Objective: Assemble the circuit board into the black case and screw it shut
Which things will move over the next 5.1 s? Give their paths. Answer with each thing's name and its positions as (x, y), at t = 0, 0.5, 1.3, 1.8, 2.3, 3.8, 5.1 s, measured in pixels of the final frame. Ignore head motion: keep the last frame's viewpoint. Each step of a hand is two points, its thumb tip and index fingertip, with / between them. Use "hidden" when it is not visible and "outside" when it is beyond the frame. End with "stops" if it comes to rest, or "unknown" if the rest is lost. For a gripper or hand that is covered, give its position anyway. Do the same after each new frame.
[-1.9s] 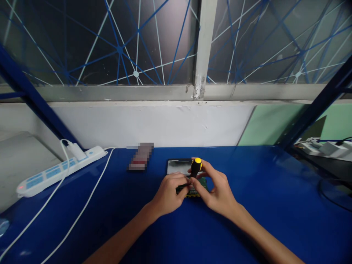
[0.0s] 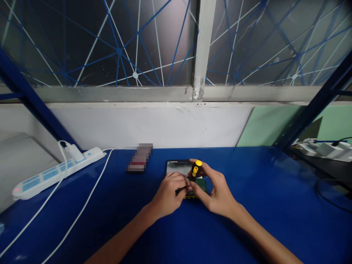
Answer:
black and yellow screwdriver: (195, 172) (194, 175) (196, 173) (195, 170) (197, 170) (224, 155) (212, 163)
left hand: (188, 186)/(191, 194) (190, 186)/(190, 191) (190, 186)/(193, 189) (191, 185)/(192, 192) (190, 185)/(193, 192) (196, 195)/(200, 191) (195, 191)/(197, 193)
right hand: (195, 183)/(191, 161) (191, 182)/(190, 165) (191, 181)/(190, 166) (196, 179)/(192, 167) (192, 178)/(199, 180) (218, 154)/(225, 161) (205, 165)/(210, 169)

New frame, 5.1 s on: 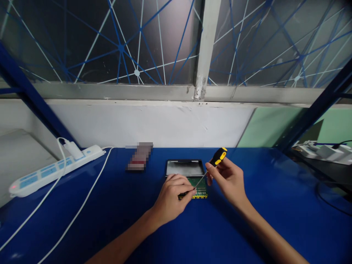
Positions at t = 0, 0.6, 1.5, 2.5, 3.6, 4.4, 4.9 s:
black and yellow screwdriver: (213, 164) (215, 159) (210, 161) (210, 158) (208, 159) stops
left hand: (195, 192)/(197, 194) (197, 198)/(200, 188) (195, 184)/(199, 178) (204, 175)/(208, 175) (203, 174)/(204, 176) (202, 174)/(204, 177) (203, 174)/(204, 174)
right hand: (207, 166)/(211, 169) (209, 163)/(216, 169) (203, 165)/(209, 163) (207, 162)/(204, 143) (204, 165)/(207, 143) stops

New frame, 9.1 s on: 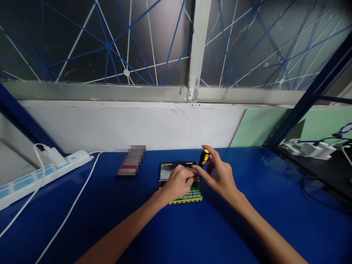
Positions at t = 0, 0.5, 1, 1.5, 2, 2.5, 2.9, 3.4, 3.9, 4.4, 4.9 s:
black and yellow screwdriver: (203, 161) (221, 154) (217, 156) (211, 161) (210, 162) (209, 163) (188, 159) (177, 162) (175, 163) (173, 165) (173, 165)
green circuit board with yellow ports on black base plate: (187, 194) (189, 192) (189, 192) (189, 192) (190, 192) (190, 191) (181, 194) stops
left hand: (195, 177)/(200, 183) (187, 186)/(191, 178) (190, 195)/(191, 188) (194, 195)/(192, 192) (191, 192)/(190, 196) (190, 192)/(187, 195) (175, 182)/(178, 182) (170, 180)/(174, 182) (169, 180)/(175, 180) (170, 180)/(174, 182) (170, 180)/(172, 184)
right hand: (198, 166)/(203, 147) (216, 152)/(222, 141) (211, 156)/(217, 146) (205, 161)/(214, 145) (203, 163)/(213, 146) (201, 165)/(211, 147) (182, 165)/(189, 143) (173, 168)/(175, 148) (172, 170)/(173, 149) (171, 172)/(172, 150) (170, 172)/(172, 150)

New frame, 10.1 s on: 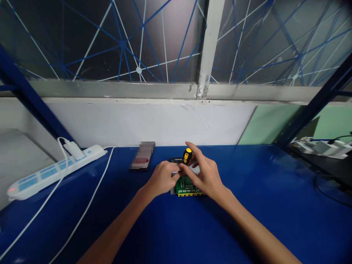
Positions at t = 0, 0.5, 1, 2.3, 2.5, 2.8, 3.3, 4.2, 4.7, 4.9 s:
black and yellow screwdriver: (186, 158) (185, 161) (200, 159) (232, 169) (231, 168) (232, 172) stops
green circuit board with yellow ports on black base plate: (189, 186) (189, 187) (192, 185) (194, 185) (194, 186) (193, 185) (195, 185) (197, 170) (200, 167) (199, 165)
left hand: (182, 172)/(182, 178) (182, 171)/(179, 182) (184, 172)/(187, 178) (178, 173)/(180, 176) (178, 173)/(179, 178) (179, 171)/(178, 176) (180, 171)/(179, 177) (181, 167)/(181, 178) (187, 166)/(187, 173) (186, 163)/(184, 174)
right hand: (186, 165)/(187, 143) (186, 164)/(185, 145) (186, 161)/(191, 146) (218, 166)/(220, 156) (219, 164)/(222, 155) (225, 159)/(226, 153) (225, 160)/(224, 157) (217, 171)/(215, 173) (217, 156)/(218, 168) (217, 155)/(213, 157)

